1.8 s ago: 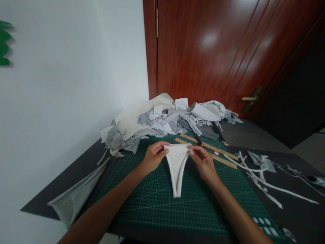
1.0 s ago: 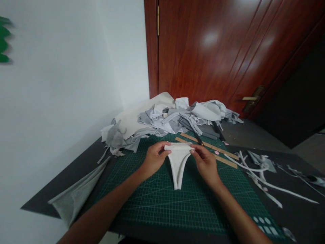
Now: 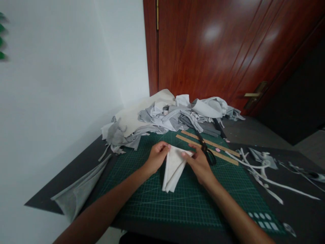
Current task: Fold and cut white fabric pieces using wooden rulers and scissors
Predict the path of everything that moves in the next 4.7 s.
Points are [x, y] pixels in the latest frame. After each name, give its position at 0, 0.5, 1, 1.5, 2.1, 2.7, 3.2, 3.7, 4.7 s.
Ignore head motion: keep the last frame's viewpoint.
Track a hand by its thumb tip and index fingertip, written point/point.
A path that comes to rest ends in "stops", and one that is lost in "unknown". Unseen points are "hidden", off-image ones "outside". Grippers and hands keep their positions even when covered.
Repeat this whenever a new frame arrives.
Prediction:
white fabric piece: [175, 165] [178, 153] [177, 156] [176, 156] [179, 151] [176, 156] [178, 164] [181, 163] [181, 171]
left hand: [173, 145]/[170, 150] [176, 150]/[175, 153] [178, 153]/[174, 154] [175, 150]/[169, 145] [170, 148]/[172, 140] [176, 149]/[175, 150] [176, 150]/[179, 154] [182, 159]/[180, 147] [186, 160]/[182, 156]
right hand: [184, 151]/[187, 146] [190, 147]/[191, 150] [182, 154]/[186, 151] [182, 152]/[189, 144] [187, 157]/[186, 145] [178, 161]/[182, 161] [183, 152]/[183, 151] [185, 153]/[186, 155] [182, 157]/[186, 161]

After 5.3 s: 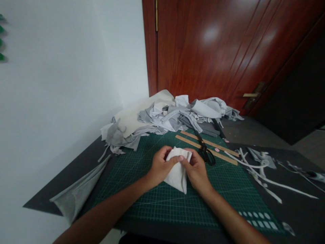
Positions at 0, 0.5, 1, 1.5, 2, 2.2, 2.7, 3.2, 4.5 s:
white fabric piece: [177, 170] [175, 166] [176, 161] [178, 158] [178, 157] [179, 155] [178, 157] [179, 155] [182, 155]
left hand: [181, 156]/[174, 154] [173, 149]/[166, 149] [173, 148]/[170, 153] [171, 147]/[169, 150] [170, 146]/[168, 147] [170, 146]/[167, 148] [168, 145]/[168, 140] [167, 143]/[164, 143] [170, 148]/[167, 148]
right hand: [180, 156]/[183, 151] [185, 152]/[189, 149] [187, 150]/[190, 153] [189, 151]/[194, 154] [190, 151]/[196, 154] [192, 150]/[197, 153] [189, 149]/[192, 150] [195, 146]/[199, 146] [200, 146]/[202, 148]

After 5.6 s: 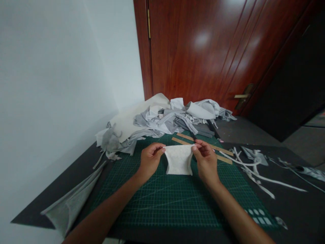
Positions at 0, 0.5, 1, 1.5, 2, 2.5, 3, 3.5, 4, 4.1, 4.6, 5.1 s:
white fabric piece: [179, 159] [177, 160] [175, 160] [178, 159] [179, 169] [176, 181] [175, 181] [174, 180] [172, 174] [170, 173] stops
left hand: [164, 149]/[165, 147] [163, 148]/[164, 147] [162, 147]/[162, 147] [165, 148]/[165, 149] [167, 151]/[167, 152] [175, 159]/[175, 161] [175, 159]/[175, 160] [176, 160]/[175, 159] [174, 158]/[173, 155] [172, 156]/[172, 155] [172, 156]/[173, 158] [173, 158]/[175, 160]
right hand: [193, 146]/[195, 142] [192, 146]/[194, 143] [191, 147]/[192, 144] [194, 146]/[194, 147] [190, 148]/[191, 150] [178, 158]/[177, 160] [176, 159]/[175, 160] [177, 159]/[174, 159] [175, 164]/[172, 154] [175, 166]/[174, 152] [176, 165]/[179, 154] [175, 166]/[181, 162]

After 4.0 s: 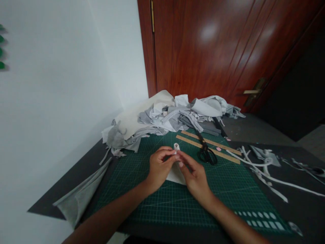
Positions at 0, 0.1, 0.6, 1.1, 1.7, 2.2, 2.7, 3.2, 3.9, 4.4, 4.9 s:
white fabric piece: [176, 172] [175, 171] [172, 168] [172, 170] [173, 169] [175, 171] [176, 181] [175, 180] [186, 162] [191, 160] [192, 160]
left hand: [178, 156]/[177, 153] [176, 154]/[176, 153] [176, 154]/[177, 156] [178, 156]/[179, 158] [175, 155]/[177, 157] [177, 156]/[178, 157] [184, 164]/[186, 168] [184, 164]/[182, 167] [178, 152]/[179, 155] [189, 166]/[185, 164] [193, 191]/[181, 148]
right hand: [180, 162]/[177, 152] [179, 164]/[178, 150] [180, 163]/[183, 152] [179, 164]/[186, 161] [181, 158]/[183, 160] [180, 159]/[184, 151] [176, 173]/[183, 169] [178, 170]/[187, 172] [202, 152]/[201, 157] [209, 144]/[208, 151] [210, 139]/[209, 150]

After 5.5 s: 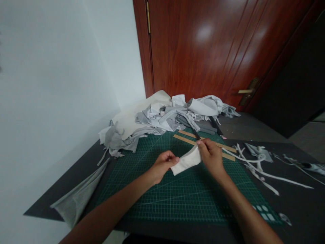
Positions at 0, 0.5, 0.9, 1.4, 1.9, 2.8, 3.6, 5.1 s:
white fabric piece: [187, 161] [184, 177] [181, 175] [181, 170] [175, 161] [173, 157] [171, 158] [172, 153]
left hand: [180, 158]/[174, 161] [191, 184]/[188, 167] [188, 168]/[185, 170] [183, 162]/[178, 165] [177, 160]/[174, 160] [172, 155]/[179, 155] [171, 157]/[176, 156] [176, 153]/[179, 161]
right hand: [199, 141]/[199, 150] [183, 153]/[187, 161] [185, 150]/[188, 158] [187, 150]/[189, 157] [174, 167]/[177, 172] [176, 166]/[177, 166] [172, 176]/[175, 169] [167, 172]/[170, 161]

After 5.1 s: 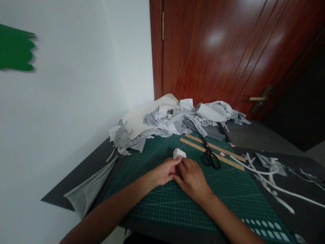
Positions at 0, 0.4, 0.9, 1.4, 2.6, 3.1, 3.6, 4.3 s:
white fabric piece: [179, 155] [183, 159] [182, 162] [183, 161] hidden [270, 154] stops
grey triangular fabric piece: [88, 190] [88, 190] [88, 190] [88, 190] [88, 190] [88, 190] [115, 179] [154, 164]
left hand: [183, 156]/[186, 164] [184, 160]/[187, 162] [183, 162]/[182, 164] [179, 158]/[177, 165] [140, 133]/[135, 131] [125, 138]/[114, 143] unknown
right hand: [173, 174]/[176, 163] [186, 161]/[184, 151] [183, 157]/[184, 156] [182, 158]/[179, 154] unknown

